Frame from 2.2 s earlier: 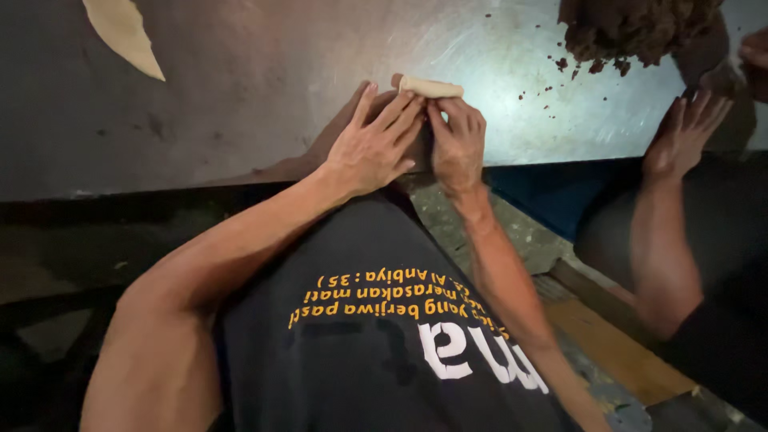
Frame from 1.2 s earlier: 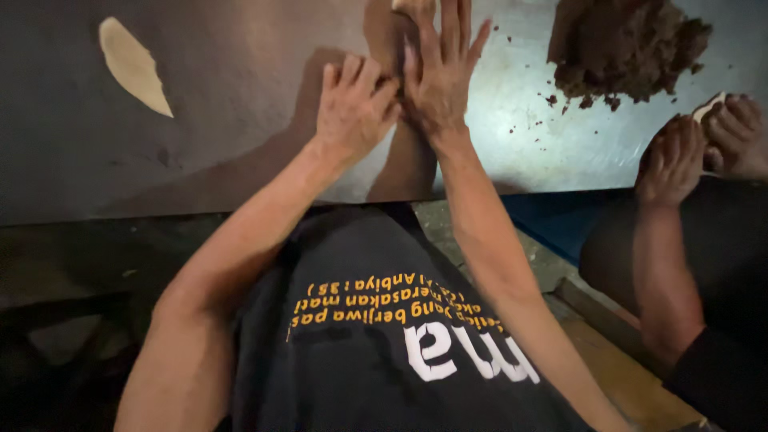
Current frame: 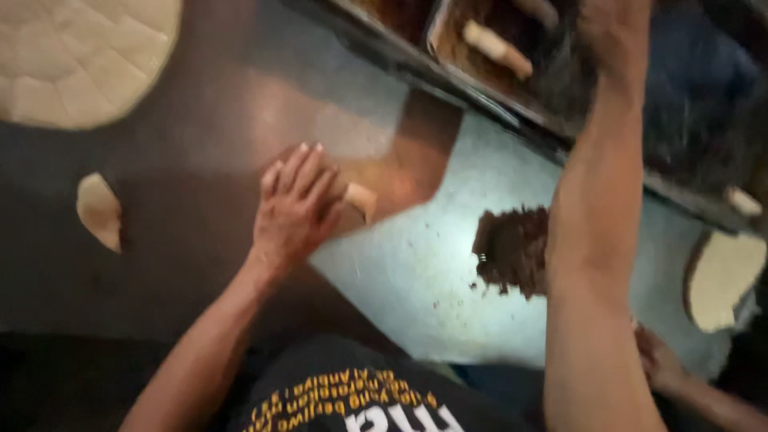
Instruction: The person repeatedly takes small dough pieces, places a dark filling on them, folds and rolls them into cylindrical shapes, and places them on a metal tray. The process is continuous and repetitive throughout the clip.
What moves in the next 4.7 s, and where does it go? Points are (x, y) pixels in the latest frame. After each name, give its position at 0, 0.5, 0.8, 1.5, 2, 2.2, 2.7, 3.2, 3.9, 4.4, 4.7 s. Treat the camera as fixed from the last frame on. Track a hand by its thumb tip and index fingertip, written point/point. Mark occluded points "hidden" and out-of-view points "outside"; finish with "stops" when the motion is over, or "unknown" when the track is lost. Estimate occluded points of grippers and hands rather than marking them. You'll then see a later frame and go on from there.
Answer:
small dough piece: (471, 144) (536, 27) (536, 27) hidden hidden hidden hidden hidden hidden hidden hidden
small dough piece: (359, 200) (359, 200) (369, 200) (414, 246) (411, 363) (398, 383) (360, 320) (341, 261) (352, 249) (349, 264) (345, 266)
left hand: (344, 204)/(334, 168) (346, 213)/(339, 175) (372, 208)/(369, 186) (408, 251)/(408, 229) (392, 352)/(392, 334) (389, 357)/(388, 343) (359, 283)/(348, 270) (315, 336)/(342, 290) (326, 264)/(332, 247) (325, 288)/(345, 271) (324, 297)/(340, 281)

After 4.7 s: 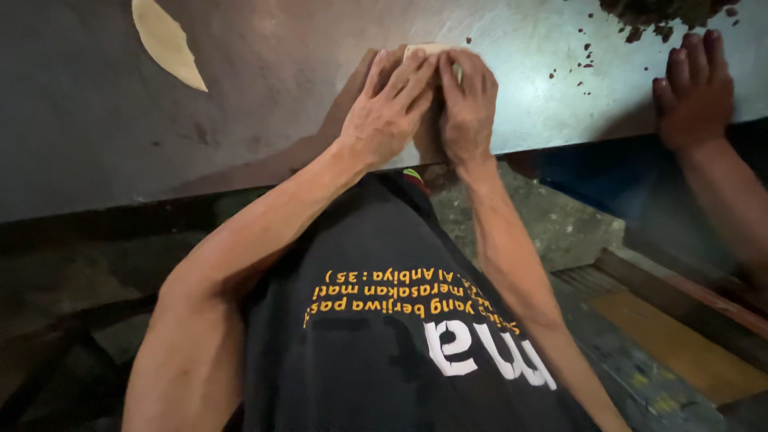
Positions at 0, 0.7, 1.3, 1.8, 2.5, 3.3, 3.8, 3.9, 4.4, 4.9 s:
small dough piece: (432, 55) (450, 70) (430, 73) (413, 76) outside hidden hidden hidden hidden hidden
small dough piece: hidden hidden hidden hidden hidden hidden hidden hidden outside (372, 89)
left hand: (415, 113)/(429, 84) (421, 78)/(424, 60) (403, 82)/(398, 67) (404, 94)/(401, 67) (332, 52)/(302, 8) outside unknown
right hand: (450, 84)/(449, 56) (462, 17)/outside (411, 28)/outside (435, 90)/(427, 62) outside outside (382, 61)/(378, 33) (384, 59)/(381, 32) outside (407, 32)/(379, 55)

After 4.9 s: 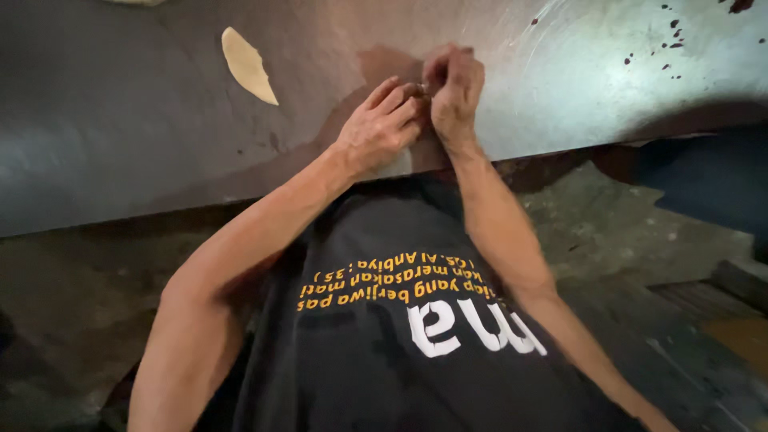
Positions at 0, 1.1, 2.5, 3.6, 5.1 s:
small dough piece: (425, 90) (532, 84) (452, 30) (456, 58) hidden
left hand: (409, 134)/(418, 120) (517, 30)/(513, 25) (436, 66)/(439, 49) (447, 129)/(461, 85) (428, 54)/(424, 34)
right hand: (459, 28)/(431, 55) (576, 66)/(543, 87) (471, 32)/(470, 4) (483, 95)/(475, 73) outside

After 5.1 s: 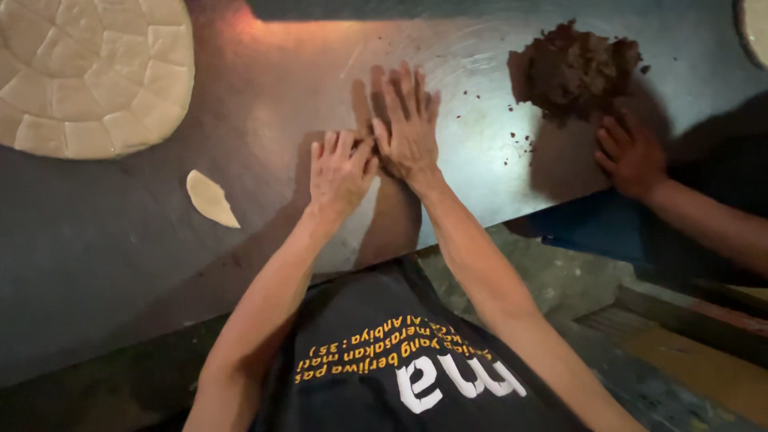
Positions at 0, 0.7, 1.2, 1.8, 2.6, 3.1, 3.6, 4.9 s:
small dough piece: hidden (372, 179) outside outside outside outside outside hidden
small dough piece: hidden hidden hidden hidden hidden outside hidden (417, 184)
left hand: (371, 164)/(367, 151) (361, 192)/(357, 181) (346, 200)/(332, 180) (338, 216)/(327, 197) (345, 171)/(336, 150) outside unknown
right hand: (371, 123)/(382, 80) (374, 194)/(364, 175) outside outside outside (402, 171)/(401, 151) (383, 185)/(386, 164) (440, 180)/(427, 183)

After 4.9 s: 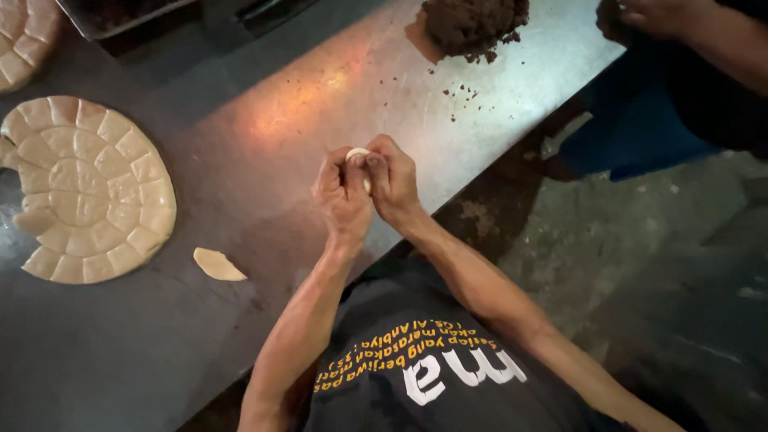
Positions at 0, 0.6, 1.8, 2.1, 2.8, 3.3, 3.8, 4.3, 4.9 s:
small dough piece: (360, 166) (371, 138) (358, 154) (355, 157) (364, 146) (373, 166) hidden hidden (355, 170)
left hand: (357, 159)/(359, 158) (346, 117)/(336, 120) (371, 209)/(365, 185) (352, 161)/(339, 137) (384, 198)/(373, 169) (388, 210)/(382, 186) (356, 188)/(348, 181) (343, 180)/(334, 166) (348, 188)/(328, 169)
right hand: (373, 152)/(371, 161) (408, 143)/(407, 134) (415, 117)/(403, 111) (362, 143)/(350, 132) (381, 161)/(369, 150) (391, 179)/(379, 170) (335, 150)/(316, 135) (333, 155)/(318, 122) (370, 157)/(354, 152)

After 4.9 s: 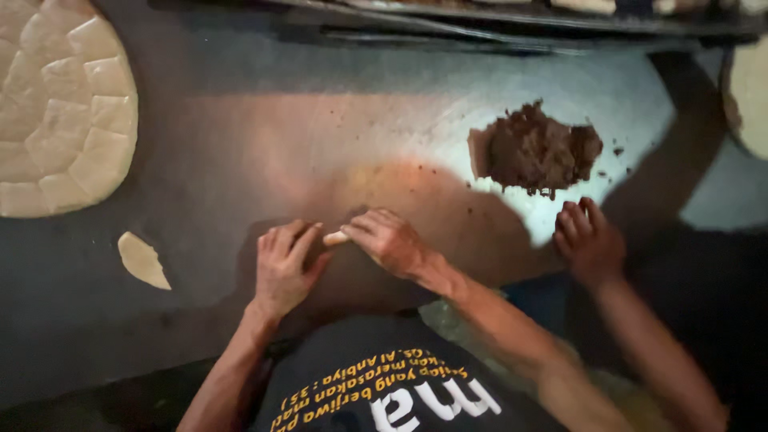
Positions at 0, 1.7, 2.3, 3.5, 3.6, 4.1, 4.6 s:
small dough piece: hidden hidden outside (280, 249) (307, 253) (376, 259) (309, 197)
left hand: (323, 249)/(314, 224) (132, 138)/(109, 115) outside (269, 241)/(269, 239) (299, 250)/(303, 249) (365, 246)/(358, 244) (369, 241)/(360, 230)
right hand: (360, 233)/(349, 220) (379, 122)/(377, 102) (320, 207)/(319, 187) (304, 249)/(287, 234) (318, 248)/(316, 240) (396, 259)/(386, 257) (511, 190)/(526, 169)

